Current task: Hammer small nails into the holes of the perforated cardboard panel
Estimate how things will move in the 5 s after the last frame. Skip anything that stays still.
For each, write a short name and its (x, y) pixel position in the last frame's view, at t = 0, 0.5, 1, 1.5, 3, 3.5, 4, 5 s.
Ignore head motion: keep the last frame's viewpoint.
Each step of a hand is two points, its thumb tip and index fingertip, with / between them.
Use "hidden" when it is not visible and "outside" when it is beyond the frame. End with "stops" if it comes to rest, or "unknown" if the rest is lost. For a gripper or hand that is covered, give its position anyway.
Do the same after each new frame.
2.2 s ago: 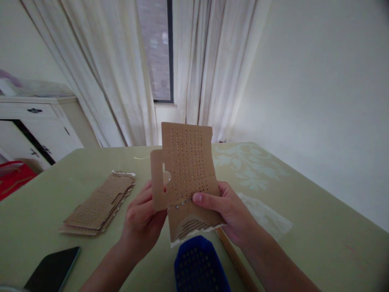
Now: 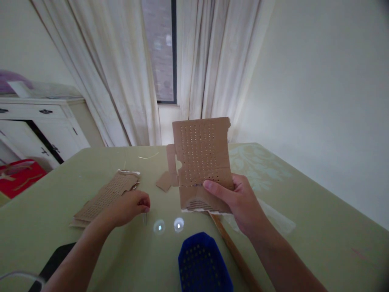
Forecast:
perforated cardboard panel: (202, 165) (200, 173) (189, 185) (199, 165) (192, 176) (183, 187) (187, 180) (199, 170)
right hand: (205, 183)/(203, 180) (205, 189)/(200, 182) (199, 203)/(193, 193) (202, 183)/(201, 181) (206, 184)/(200, 176) (201, 194)/(193, 184) (203, 190)/(197, 182) (206, 184)/(207, 187)

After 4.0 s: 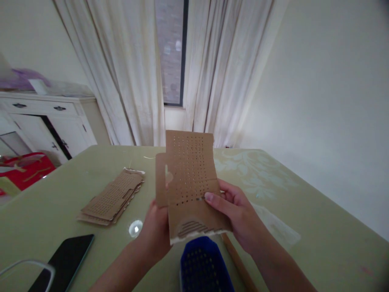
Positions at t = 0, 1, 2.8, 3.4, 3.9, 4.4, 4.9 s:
perforated cardboard panel: (191, 183) (203, 174) (191, 185) (189, 187) (203, 175) (211, 166) (216, 163)
small bunch of steel nails: hidden hidden hidden hidden (180, 198) (155, 208) (155, 208)
left hand: (188, 205)/(195, 203) (181, 200)/(190, 202) (195, 214)/(200, 210) (191, 216)/(203, 217) (166, 196)/(171, 193) (156, 206)/(155, 207) (154, 204)/(155, 204)
right hand: (208, 194)/(201, 185) (210, 189)/(210, 191) (209, 186)/(205, 188) (203, 198)/(215, 221) (213, 181)/(220, 196) (222, 174)/(223, 179) (220, 180)/(221, 173)

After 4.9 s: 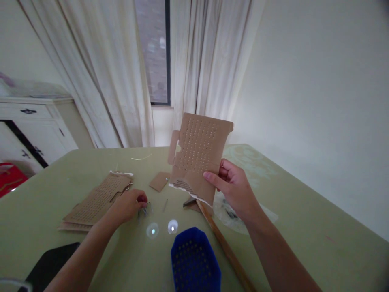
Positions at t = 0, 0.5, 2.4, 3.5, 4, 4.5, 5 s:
perforated cardboard panel: (199, 157) (183, 170) (190, 237) stops
small steel nail: hidden hidden hidden hidden hidden (161, 253) (169, 257)
left hand: (144, 204)/(145, 205) (162, 177)/(169, 178) outside/(184, 242) (129, 227)/(129, 233) (129, 228)/(128, 235) (157, 251)/(160, 252) (164, 259)/(169, 260)
right hand: (203, 173)/(205, 167) (192, 186)/(192, 176) (202, 238)/(216, 241) (201, 238)/(207, 240) (202, 235)/(207, 241) (201, 251)/(195, 236) (200, 248)/(197, 235)

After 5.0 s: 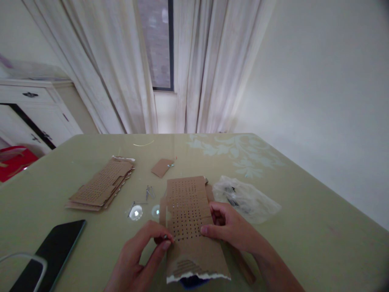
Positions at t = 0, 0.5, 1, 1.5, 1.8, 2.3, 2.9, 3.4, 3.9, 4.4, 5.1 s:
wooden-handled hammer: (235, 253) (235, 253) (235, 253) (226, 230) (228, 229) (247, 191) (221, 228) (218, 248) (221, 250) (221, 246) (217, 249)
small steel nail: (168, 238) (169, 239) (169, 239) (174, 241) (175, 239) (178, 235) (177, 239) (178, 240) (178, 239) (180, 237) hidden
left hand: (164, 240)/(168, 241) (166, 240)/(169, 240) (165, 241)/(169, 243) (168, 240)/(174, 248) (169, 239)/(175, 245) (171, 238)/(177, 243) (173, 239)/(178, 245) (174, 240)/(178, 249) (176, 239)/(182, 246) (176, 242)/(182, 250) (180, 253)/(183, 228)
right hand: (199, 233)/(197, 220) (201, 233)/(197, 218) (200, 233)/(196, 218) (210, 211)/(216, 212) (212, 213)/(217, 218) (238, 188)/(237, 185) (229, 252)/(225, 256) (226, 274)/(226, 281) (228, 277)/(228, 280) (225, 270)/(224, 275) (219, 271)/(218, 273)

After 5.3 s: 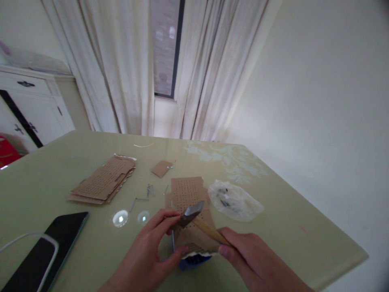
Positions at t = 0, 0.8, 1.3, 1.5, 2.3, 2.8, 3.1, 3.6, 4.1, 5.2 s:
wooden-handled hammer: (214, 234) (227, 209) (226, 210) (224, 211) (221, 213) (220, 212) (223, 219) (225, 224) (229, 227) (223, 226)
small steel nail: (133, 204) (128, 206) (175, 226) (177, 228) (178, 227) (183, 227) (186, 226) (185, 227) (187, 228) (187, 230)
left hand: (181, 243)/(184, 220) (126, 206)/(124, 212) (174, 227)/(174, 230) (174, 229)/(175, 231) (175, 229)/(178, 230) (179, 230)/(182, 230) (182, 229)/(186, 231) stops
right hand: (217, 244)/(217, 255) (222, 192)/(212, 196) (221, 192)/(211, 196) (220, 192)/(209, 197) (216, 195)/(204, 200) (215, 197)/(205, 203) (224, 223)/(224, 234) (233, 235)/(230, 249) (231, 244)/(230, 254) (215, 243)/(222, 240)

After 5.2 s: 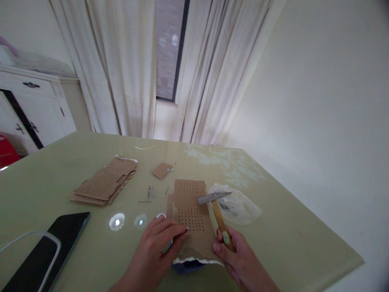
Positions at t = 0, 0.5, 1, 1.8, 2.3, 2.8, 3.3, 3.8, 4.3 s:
wooden-handled hammer: (222, 228) (226, 227) (220, 237) (222, 238) (215, 246) (226, 220) (223, 215) stops
small steel nail: (144, 201) (144, 201) (144, 201) (144, 201) (144, 201) (144, 201) (143, 204) (178, 211) (184, 227)
left hand: (184, 232)/(188, 234) (183, 234)/(188, 235) (182, 234)/(188, 238) (181, 234)/(186, 242) (184, 242)/(189, 223) (179, 232)/(178, 221) (143, 203)/(141, 207) (179, 214)/(176, 214) (179, 222)/(183, 221)
right hand: (214, 244)/(221, 242) (225, 233)/(231, 252) (227, 247)/(231, 263) (226, 251)/(229, 263) (221, 257)/(224, 268) (223, 222)/(223, 237) (218, 194)/(212, 203) stops

